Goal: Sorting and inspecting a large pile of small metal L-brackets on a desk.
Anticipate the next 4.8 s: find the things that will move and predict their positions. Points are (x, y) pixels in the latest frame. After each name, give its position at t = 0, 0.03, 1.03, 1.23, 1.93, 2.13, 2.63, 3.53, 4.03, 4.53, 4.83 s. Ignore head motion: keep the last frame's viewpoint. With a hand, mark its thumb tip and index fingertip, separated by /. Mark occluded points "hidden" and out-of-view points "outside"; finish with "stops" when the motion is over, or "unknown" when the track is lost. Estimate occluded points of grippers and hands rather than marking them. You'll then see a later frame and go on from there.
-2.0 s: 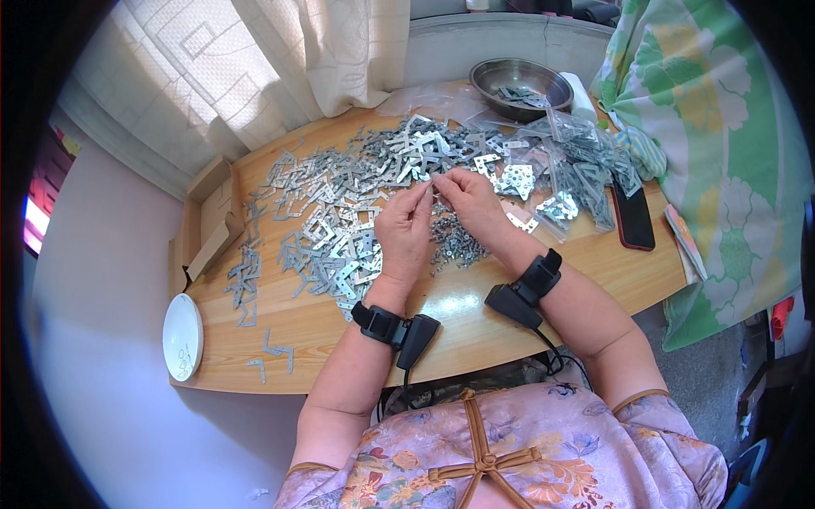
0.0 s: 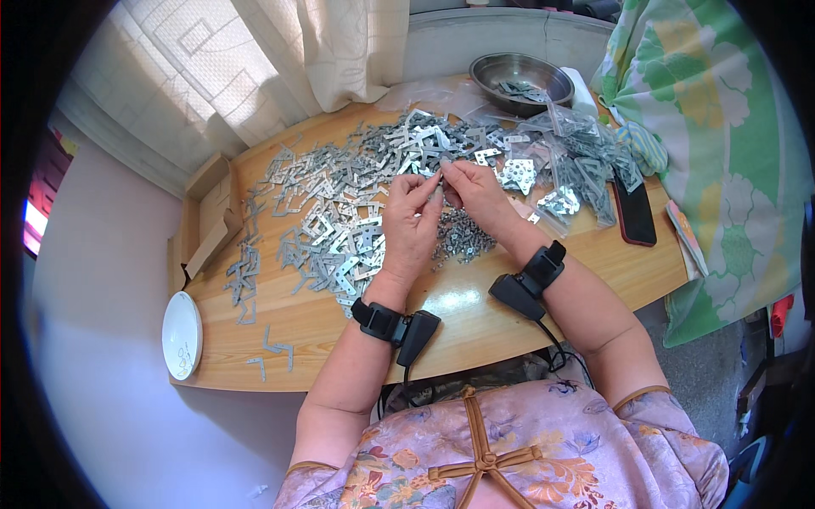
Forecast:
small metal L-bracket: (441, 174) (441, 174) (444, 164) (432, 170) (448, 156) hidden hidden hidden hidden hidden hidden
left hand: (441, 195)/(441, 176) (441, 195)/(440, 176) (415, 184)/(420, 175) (421, 188)/(421, 180) (398, 202)/(394, 190) (396, 233)/(405, 216) (396, 236)/(400, 221) (399, 196)/(398, 192) (410, 188)/(409, 177) (413, 187)/(416, 180) (412, 187)/(416, 179)
right hand: (443, 166)/(446, 191) (443, 166)/(446, 191) (442, 165)/(441, 180) (439, 167)/(437, 174) (458, 152)/(450, 150) (442, 188)/(437, 183) (445, 224)/(444, 212) (447, 220)/(449, 213) (448, 200)/(449, 193) (441, 185)/(442, 181) (438, 188)/(437, 183)

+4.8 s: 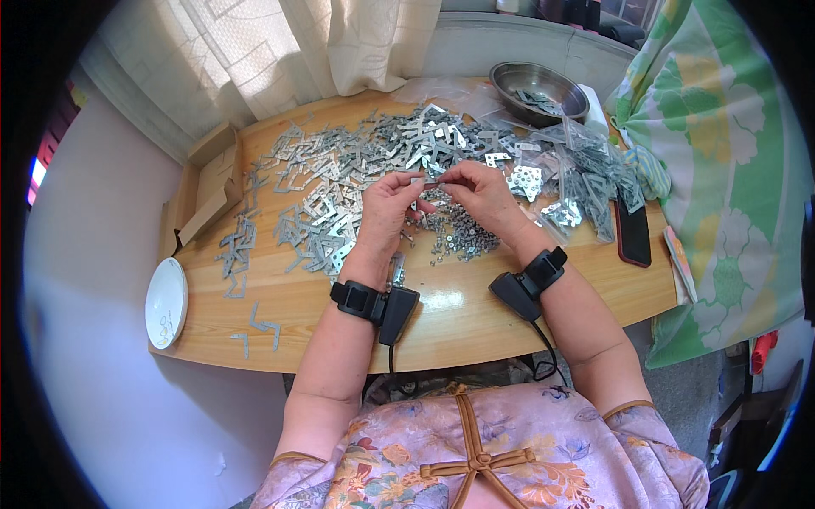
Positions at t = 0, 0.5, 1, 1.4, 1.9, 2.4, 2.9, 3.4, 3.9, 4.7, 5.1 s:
small metal L-bracket: (420, 181) (423, 180) (423, 181) (423, 181) (425, 182) (427, 182) (427, 181) (435, 175) (441, 172) (455, 165) (447, 173)
left hand: (420, 182)/(425, 175) (420, 181)/(424, 175) (422, 181)/(426, 176) (423, 183)/(427, 177) (426, 184)/(430, 178) (427, 184)/(431, 178) (423, 181)/(429, 177) (432, 183)/(436, 177) (438, 181)/(441, 173) (452, 189)/(456, 172) (438, 179)/(442, 171)
right hand: (446, 187)/(446, 182) (450, 183)/(448, 175) (450, 182)/(450, 175) (446, 186)/(451, 181) (445, 186)/(452, 182) (443, 189)/(453, 183) (442, 186)/(449, 182) (446, 176)/(449, 171) (445, 171)/(448, 180) (461, 160)/(452, 175) (462, 159)/(452, 188)

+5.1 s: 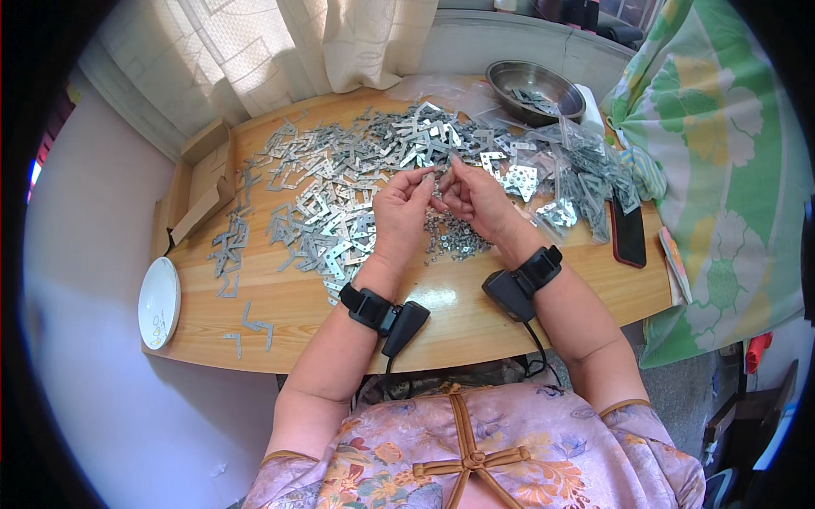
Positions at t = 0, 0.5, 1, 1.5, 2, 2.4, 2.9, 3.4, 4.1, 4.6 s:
small metal L-bracket: (442, 172) (427, 175) (436, 170) (450, 162) (405, 169) (408, 173) (413, 172) (420, 176) (425, 177) (426, 176)
left hand: (432, 178)/(436, 170) (418, 179)/(424, 171) (432, 179)/(436, 171) (438, 186)/(448, 167) (402, 169)/(406, 160) (408, 172)/(412, 167) (415, 177)/(418, 172) (419, 180)/(418, 175) (422, 180)/(425, 176) (424, 179)/(428, 175)
right hand: (457, 157)/(447, 187) (445, 176)/(448, 172) (447, 173)/(454, 171) (457, 158)/(449, 182) (442, 207)/(446, 201) (444, 208)/(451, 203) (444, 182)/(446, 173) stops

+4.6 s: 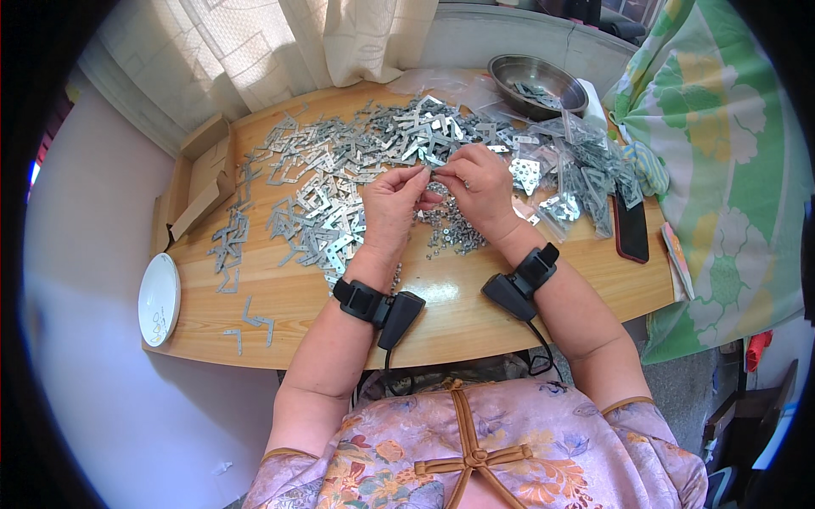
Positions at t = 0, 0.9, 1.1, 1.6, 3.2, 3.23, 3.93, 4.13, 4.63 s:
small metal L-bracket: (429, 169) (438, 163) (441, 163) (447, 159) (431, 171) (431, 171) (447, 154) (452, 154) (405, 156)
left hand: (427, 172)/(431, 168) (433, 171)/(435, 161) (437, 175)/(437, 164) (440, 174)/(438, 159) (427, 178)/(429, 176) (428, 176)/(430, 174) (439, 179)/(442, 154) (442, 180)/(444, 150) (411, 168)/(406, 149)
right hand: (444, 177)/(449, 173) (444, 163)/(442, 168) (448, 160)/(449, 169) (449, 159)/(446, 174) (442, 177)/(451, 177) (443, 176)/(451, 175) (455, 152)/(452, 171) (458, 151)/(452, 170) (443, 186)/(449, 189)

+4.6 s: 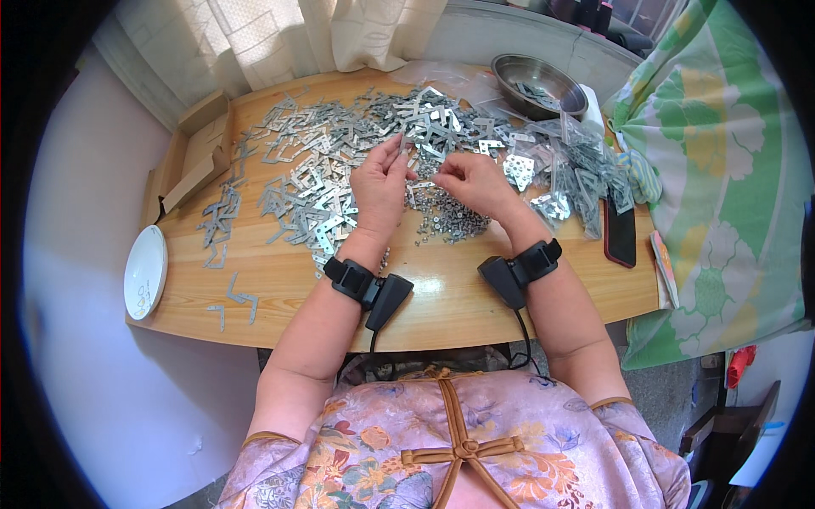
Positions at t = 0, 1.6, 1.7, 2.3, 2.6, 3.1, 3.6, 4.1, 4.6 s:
small metal L-bracket: (402, 143) (421, 164) (421, 163) (432, 167) (430, 167) (436, 177) (427, 224) (423, 226) (416, 216)
left hand: (407, 154)/(404, 136) (416, 165)/(419, 162) (417, 166)/(420, 162) (431, 173)/(433, 172) (427, 168)/(426, 165) (430, 165)/(428, 165) (426, 165)/(428, 158) (416, 160)/(417, 160) (424, 168)/(426, 173)
right hand: (437, 175)/(443, 179) (450, 178)/(448, 174) (451, 175)/(449, 171) (444, 160)/(448, 156) (437, 167)/(439, 161) (437, 160)/(434, 158) (436, 164)/(436, 164) (437, 225)/(428, 217) (433, 218)/(427, 211)

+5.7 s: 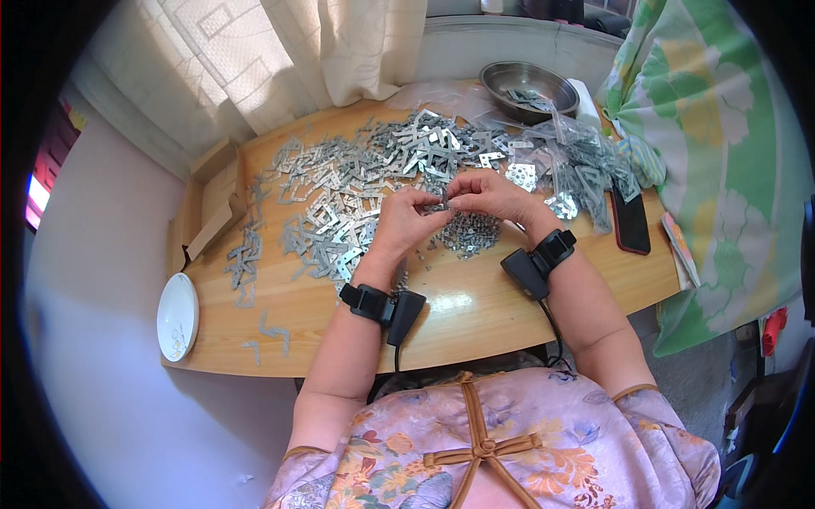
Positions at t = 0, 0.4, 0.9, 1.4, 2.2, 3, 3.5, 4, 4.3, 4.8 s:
small metal L-bracket: (443, 204) (437, 187) (425, 186) (426, 186) (416, 186) (425, 188) (425, 184) (425, 185) (426, 184) (425, 179)
left hand: (450, 217)/(437, 200) (440, 194)/(431, 182) (423, 187)/(424, 180) (425, 189)/(426, 177) (416, 188)/(417, 187) (424, 189)/(422, 185) stops
right hand: (452, 203)/(449, 204) (452, 179)/(454, 183) (445, 186)/(446, 192) (445, 185)/(446, 191) (444, 182)/(442, 178) (439, 194)/(437, 187) stops

